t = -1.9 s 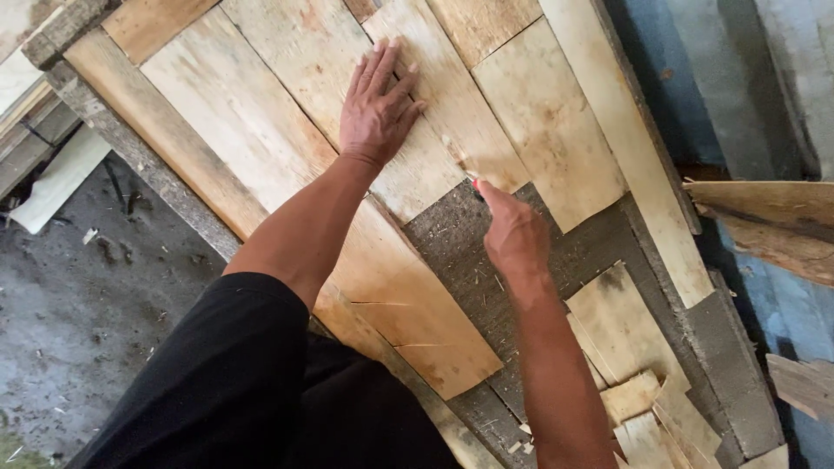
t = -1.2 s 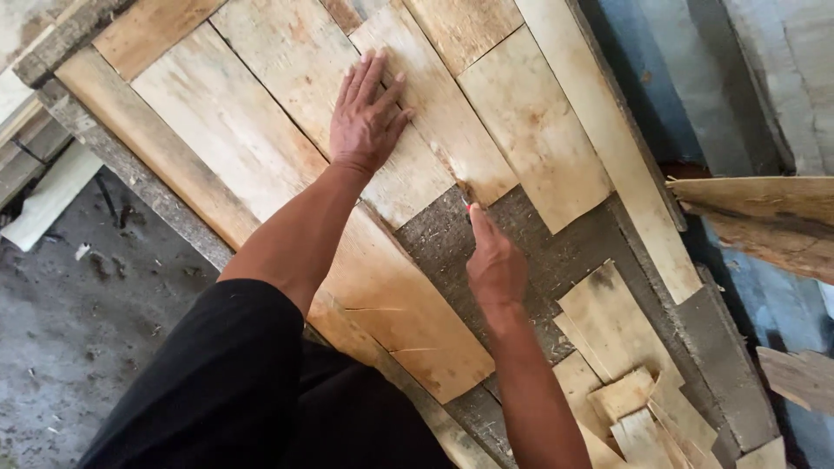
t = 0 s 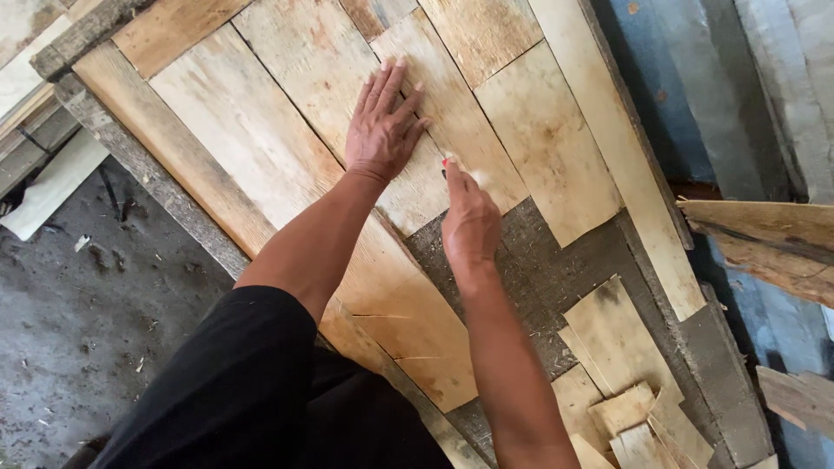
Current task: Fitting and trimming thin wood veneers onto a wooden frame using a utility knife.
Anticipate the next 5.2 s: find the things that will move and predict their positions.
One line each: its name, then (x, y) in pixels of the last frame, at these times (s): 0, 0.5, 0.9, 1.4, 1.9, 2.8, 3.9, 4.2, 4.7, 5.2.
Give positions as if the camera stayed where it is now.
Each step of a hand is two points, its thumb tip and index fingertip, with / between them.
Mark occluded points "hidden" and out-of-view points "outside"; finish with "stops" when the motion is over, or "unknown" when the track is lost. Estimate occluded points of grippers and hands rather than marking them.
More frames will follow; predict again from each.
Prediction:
red utility knife: (446, 169) (447, 175) (455, 187) (469, 191) (487, 222) (450, 180) (497, 236) (492, 260) hidden hidden
left hand: (430, 119)/(423, 83) (429, 120)/(423, 84) (430, 120)/(422, 85) (429, 120)/(422, 83) (430, 118)/(421, 81) (427, 118)/(419, 82) (426, 118)/(418, 80) (426, 113)/(405, 74) (405, 125)/(398, 95) (412, 113)/(403, 97)
right hand: (461, 194)/(453, 162) (462, 201)/(455, 169) (469, 214)/(462, 179) (485, 219)/(475, 180) (505, 247)/(490, 215) (469, 209)/(461, 174) (511, 254)/(503, 229) (501, 277)/(500, 266) (490, 204)/(508, 179) (477, 195)/(491, 160)

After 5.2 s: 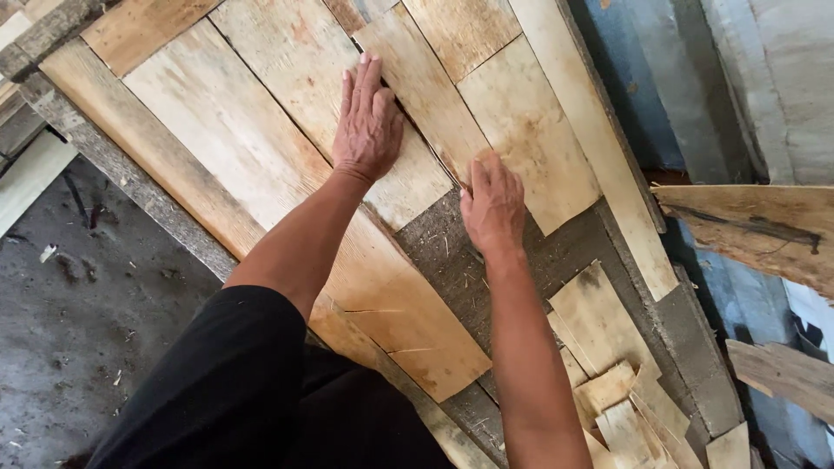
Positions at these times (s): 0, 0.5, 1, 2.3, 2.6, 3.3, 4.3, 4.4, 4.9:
right hand: (464, 193)/(476, 158) (460, 193)/(474, 159) (448, 176)/(452, 164) (442, 162)/(443, 163) (434, 159)/(441, 152) (419, 236)/(428, 243) (454, 190)/(460, 193) (452, 195)/(460, 196) (440, 211)/(454, 173)

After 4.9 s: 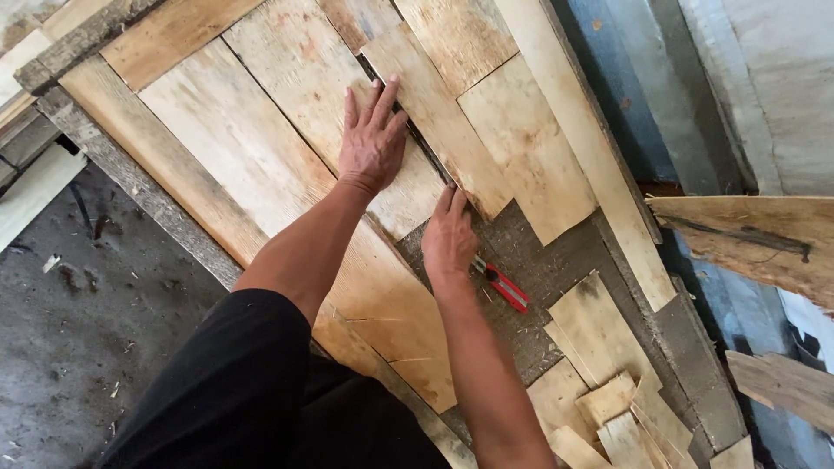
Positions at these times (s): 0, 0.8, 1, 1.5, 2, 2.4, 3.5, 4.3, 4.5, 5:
thin wood sliver: hidden hidden hidden hidden (443, 188) (410, 299) stops
left hand: (403, 132)/(402, 120) (402, 132)/(401, 120) (402, 133)/(402, 118) (401, 131)/(401, 118) (401, 129)/(400, 116) (398, 125)/(394, 114) (403, 121)/(379, 78) (401, 116)/(377, 74) stops
right hand: (442, 223)/(455, 186) (453, 240)/(453, 208) (441, 222)/(448, 200) (445, 190)/(451, 188) (433, 204)/(442, 213) (487, 218)/(504, 215) (494, 202)/(495, 205) stops

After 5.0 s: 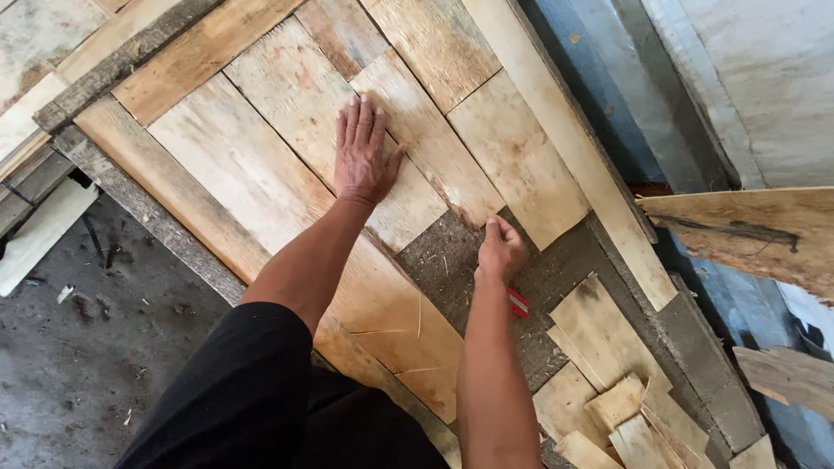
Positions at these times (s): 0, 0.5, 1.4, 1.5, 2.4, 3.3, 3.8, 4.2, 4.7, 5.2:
left hand: (407, 142)/(378, 105) (408, 144)/(382, 107) (408, 142)/(385, 107) (409, 144)/(386, 108) (409, 127)/(385, 74) (412, 121)/(383, 67) (407, 112)/(358, 68) (406, 111)/(358, 67) (394, 106)/(344, 67) (385, 96)/(345, 70)
right hand: (493, 219)/(492, 218) (476, 223)/(505, 208) (467, 221)/(489, 202) (467, 221)/(490, 202) (470, 225)/(492, 206) stops

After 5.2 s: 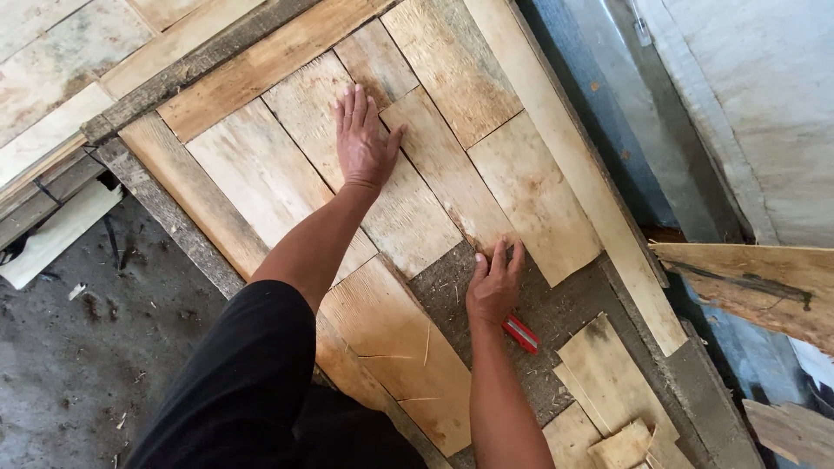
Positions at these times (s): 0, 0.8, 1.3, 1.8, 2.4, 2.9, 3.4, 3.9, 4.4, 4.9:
narrow pale veneer with a rough brown corner: (450, 172) (451, 173) (456, 187) stops
thin wood sliver: (427, 344) (427, 344) (427, 344) (434, 367) (478, 370) (474, 454) outside hidden hidden hidden
left hand: (403, 122)/(366, 95) (401, 120)/(365, 91) (401, 118)/(367, 87) (397, 331)/(401, 313) (378, 365)/(393, 335) (374, 378)/(395, 347) (407, 422)/(428, 393) (403, 465)/(424, 447) (395, 460)/(414, 443) (397, 466)/(417, 448)
right hand: (480, 253)/(504, 235) (477, 254)/(514, 236) (500, 269)/(542, 257) (433, 356)/(439, 355) (468, 375)/(471, 367) (470, 453)/(468, 445) outside outside (608, 425)/(621, 401) (578, 398)/(632, 363)

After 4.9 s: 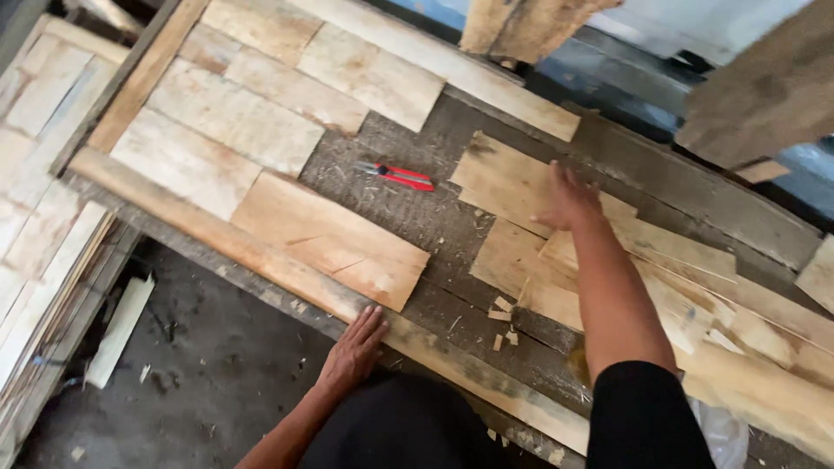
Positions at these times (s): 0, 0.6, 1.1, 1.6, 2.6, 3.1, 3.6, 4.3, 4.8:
red utility knife: (396, 176) (396, 176) (384, 171) (372, 167) (483, 260) (482, 222) (492, 212) (493, 217) (482, 191)
wide veneer with a dark stained end: (528, 185) (525, 184) (411, 208) (321, 250) (363, 224) (382, 192) (388, 188) (370, 169) (295, 147)
left hand: (380, 350)/(386, 320) (381, 355)/(386, 326) (372, 273)/(365, 253) (287, 268)/(290, 266) (328, 221)/(329, 223) (353, 193)/(353, 200) (359, 192)/(358, 197) (345, 181)/(344, 184) (264, 171)/(261, 174)
right hand: (533, 222)/(555, 160) (572, 178)/(572, 170) (461, 183)/(449, 180) (393, 190)/(390, 164) (468, 259)/(470, 269) (463, 226)/(470, 233) (474, 218)/(479, 221) (483, 217)/(487, 213) (488, 209)/(501, 175)

